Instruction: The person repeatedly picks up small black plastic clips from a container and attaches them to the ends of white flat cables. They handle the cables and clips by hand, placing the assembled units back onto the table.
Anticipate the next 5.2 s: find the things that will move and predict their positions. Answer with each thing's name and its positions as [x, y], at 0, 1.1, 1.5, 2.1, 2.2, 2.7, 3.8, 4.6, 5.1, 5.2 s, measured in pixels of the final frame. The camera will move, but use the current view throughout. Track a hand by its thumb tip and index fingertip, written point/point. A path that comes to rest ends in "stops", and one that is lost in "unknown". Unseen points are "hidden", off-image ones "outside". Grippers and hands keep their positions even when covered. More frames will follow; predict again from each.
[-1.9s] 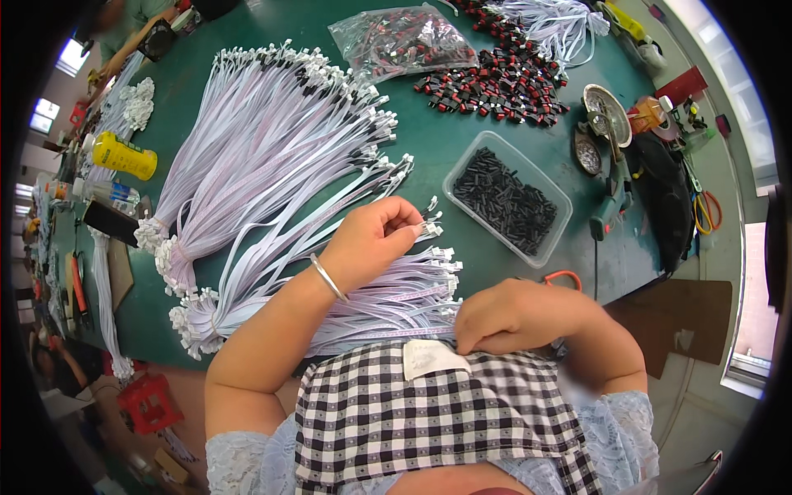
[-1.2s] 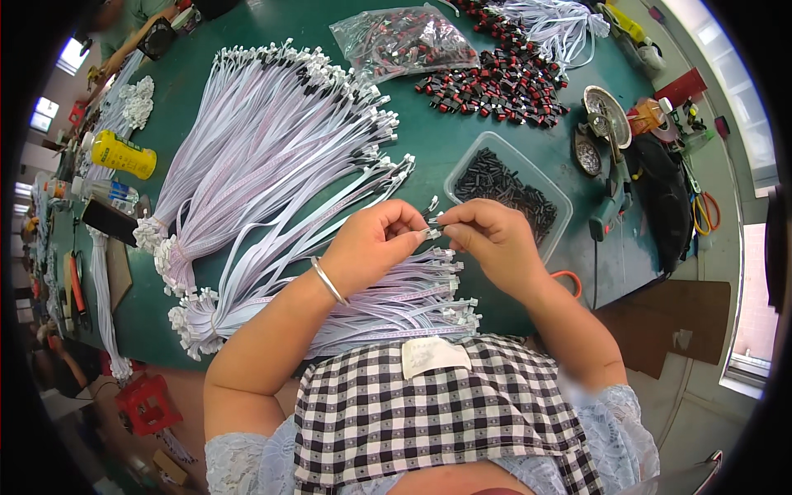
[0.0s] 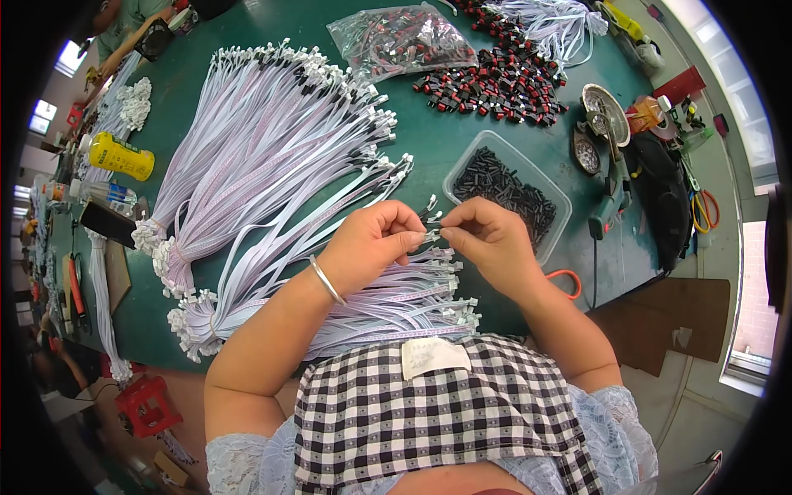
white flat cable: hidden hidden hidden hidden hidden hidden [318, 276] [300, 271] stops
small black plastic sleeve: [437, 231] [433, 230] [432, 230] [429, 233] [427, 233] [412, 242] hidden hidden hidden hidden
left hand: [420, 240]/[419, 234] [420, 237]/[418, 232] [420, 237]/[418, 232] [422, 240]/[420, 232] [419, 249]/[419, 233] [402, 252]/[407, 220] [413, 240]/[417, 230] [416, 239]/[422, 236] stops
right hand: [445, 234]/[446, 226] [442, 235]/[442, 226] [442, 234]/[442, 224] [443, 237]/[441, 228] [441, 239]/[439, 229] [429, 247]/[428, 242] [519, 219]/[518, 215] [505, 214]/[503, 207] [499, 194]/[501, 187] [504, 191]/[506, 186]

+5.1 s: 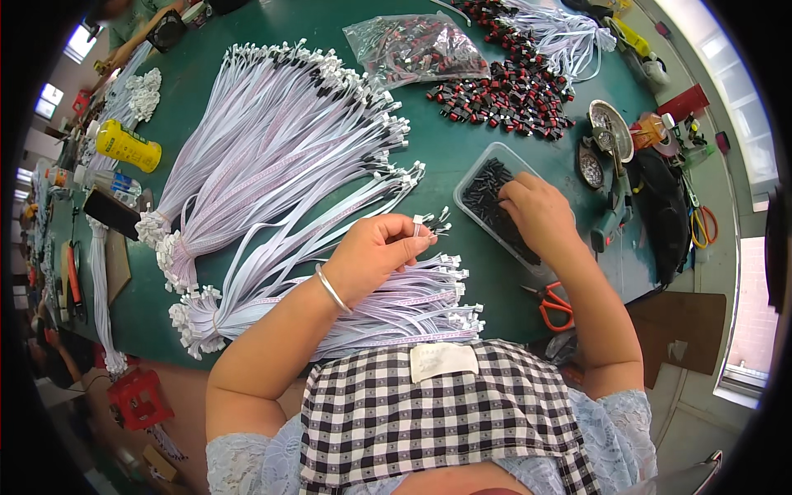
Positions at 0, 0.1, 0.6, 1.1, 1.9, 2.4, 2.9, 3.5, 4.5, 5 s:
small black plastic sleeve: hidden hidden [485, 228] [447, 229] [441, 232] [441, 235] [441, 245] [422, 244] hidden hidden
left hand: [426, 242]/[430, 243] [426, 242]/[430, 244] [427, 245]/[430, 245] [427, 247]/[430, 244] [428, 248]/[429, 243] [428, 250]/[428, 245] [410, 262]/[422, 239] [411, 251]/[414, 214] [383, 269]/[400, 257] [406, 259]/[413, 250]
right hand: [505, 205]/[508, 197] [510, 202]/[513, 196] [491, 230]/[493, 224] [450, 236]/[455, 227] [448, 240]/[452, 232] [447, 246]/[450, 233] [447, 252]/[448, 241] [426, 243]/[429, 225] [516, 227]/[508, 221] [518, 222]/[515, 215]

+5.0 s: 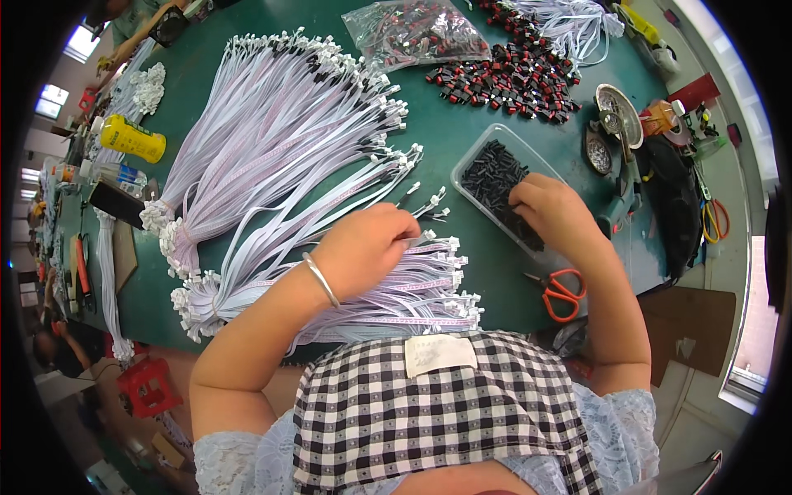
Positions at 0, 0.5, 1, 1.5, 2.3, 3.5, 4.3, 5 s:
small black plastic sleeve: hidden hidden hidden hidden [479, 270] [441, 235] [441, 235] [445, 240]
left hand: [402, 243]/[410, 234] [425, 236]/[430, 228] [422, 233]/[426, 223] [423, 235]/[425, 223] [427, 251]/[428, 245] [430, 248]/[428, 245] [430, 248]/[429, 245] [432, 254]/[432, 247]
right hand: [521, 206]/[517, 200] [521, 211]/[514, 199] [491, 312]/[489, 304] [505, 315]/[495, 309] [482, 275]/[487, 260] [448, 239]/[448, 226] [451, 241]/[451, 229] [459, 243]/[456, 235]

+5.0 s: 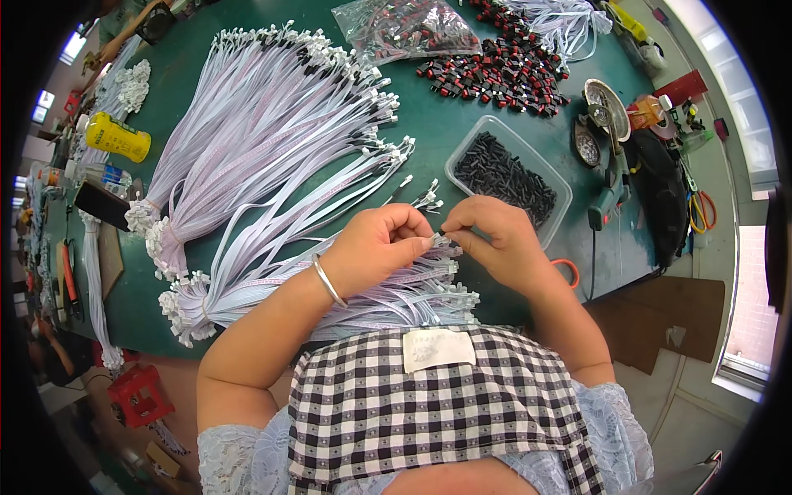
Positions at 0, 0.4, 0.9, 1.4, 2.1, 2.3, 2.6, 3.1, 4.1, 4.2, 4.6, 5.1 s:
white flat cable: [304, 265] [296, 265] [299, 254] [297, 233] [310, 229] hidden hidden hidden hidden hidden hidden hidden
small black plastic sleeve: [441, 233] [433, 237] [415, 209] hidden hidden hidden hidden hidden hidden hidden hidden hidden
small black plastic sleeve: hidden hidden hidden hidden hidden hidden hidden [500, 191] [432, 222] [432, 222] [428, 224] [426, 230]
left hand: [427, 247]/[426, 240] [409, 253]/[415, 230] [403, 215]/[405, 202] [349, 218]/[360, 211] [417, 250]/[419, 242] [410, 243]/[414, 240] [412, 244]/[414, 241] [412, 247]/[426, 225] [412, 243]/[414, 236] stops
right hand: [455, 235]/[451, 227] [447, 242]/[443, 233] [428, 215]/[424, 204] [451, 235]/[439, 221] [460, 237]/[453, 224] [514, 186]/[511, 171] [514, 189]/[512, 184] [515, 191]/[504, 180] [440, 227]/[438, 219] [439, 227]/[438, 219] [440, 229]/[437, 220] [438, 233]/[435, 224]

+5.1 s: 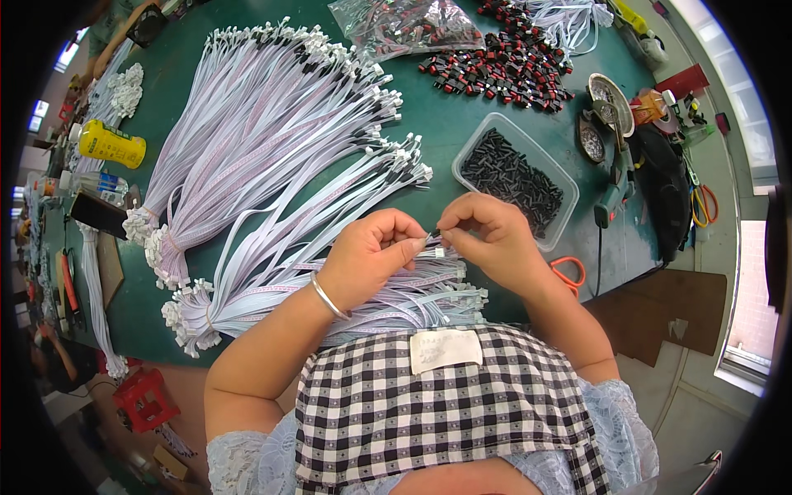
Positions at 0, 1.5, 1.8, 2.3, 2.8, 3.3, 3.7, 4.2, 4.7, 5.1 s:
white flat cable: [308, 272] [302, 279] [300, 278] [293, 264] [296, 258] [299, 252] stops
white flat cable: hidden hidden hidden hidden hidden [307, 266] [301, 262] [315, 256] [316, 244] [321, 240]
small black plastic sleeve: [434, 233] [434, 246] [429, 249] [403, 206] [404, 218] stops
left hand: [420, 245]/[423, 238] [422, 263]/[427, 237] [403, 260]/[411, 224] [392, 207]/[397, 183] [372, 240]/[380, 231] [344, 252]/[362, 238] [340, 242]/[358, 231] [365, 246]/[370, 239] [359, 220]/[374, 207] [378, 231]/[380, 222]
right hand: [446, 235]/[442, 225] [450, 243]/[442, 235] [447, 251]/[438, 240] [421, 203]/[416, 195] [449, 277]/[451, 262] [452, 305]/[449, 277] [399, 275]/[409, 252] [406, 317]/[407, 296] [422, 302]/[419, 267] [423, 309]/[418, 274]

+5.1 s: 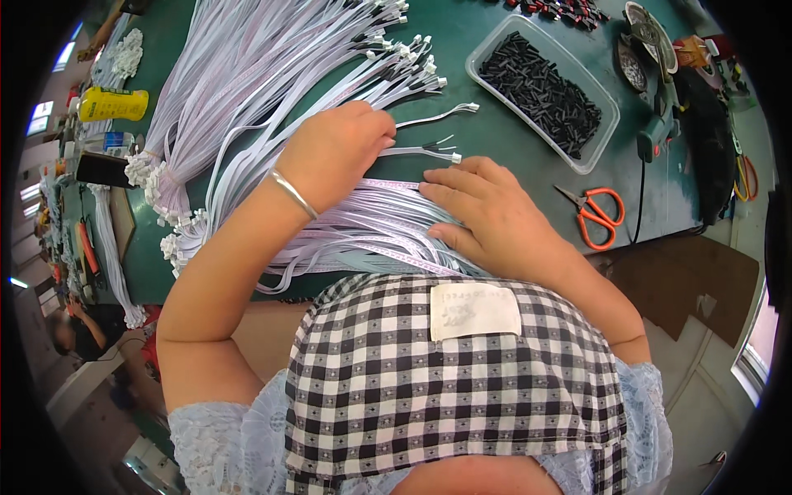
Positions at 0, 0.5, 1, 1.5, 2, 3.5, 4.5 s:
white flat cable: [319, 153] [318, 152] [302, 185] [307, 183] stops
left hand: [385, 142]/[387, 131] [392, 112]/[405, 96] [442, 141]/[449, 128] [449, 157]/[446, 152] [444, 158]/[450, 152] [443, 162]/[449, 156] [446, 157]/[448, 133]
right hand: [435, 231]/[430, 190] [430, 226]/[427, 174] [470, 174]/[464, 144] [537, 100]/[541, 90] [546, 95]/[547, 89] [538, 83]/[543, 78] [554, 80]/[547, 70]

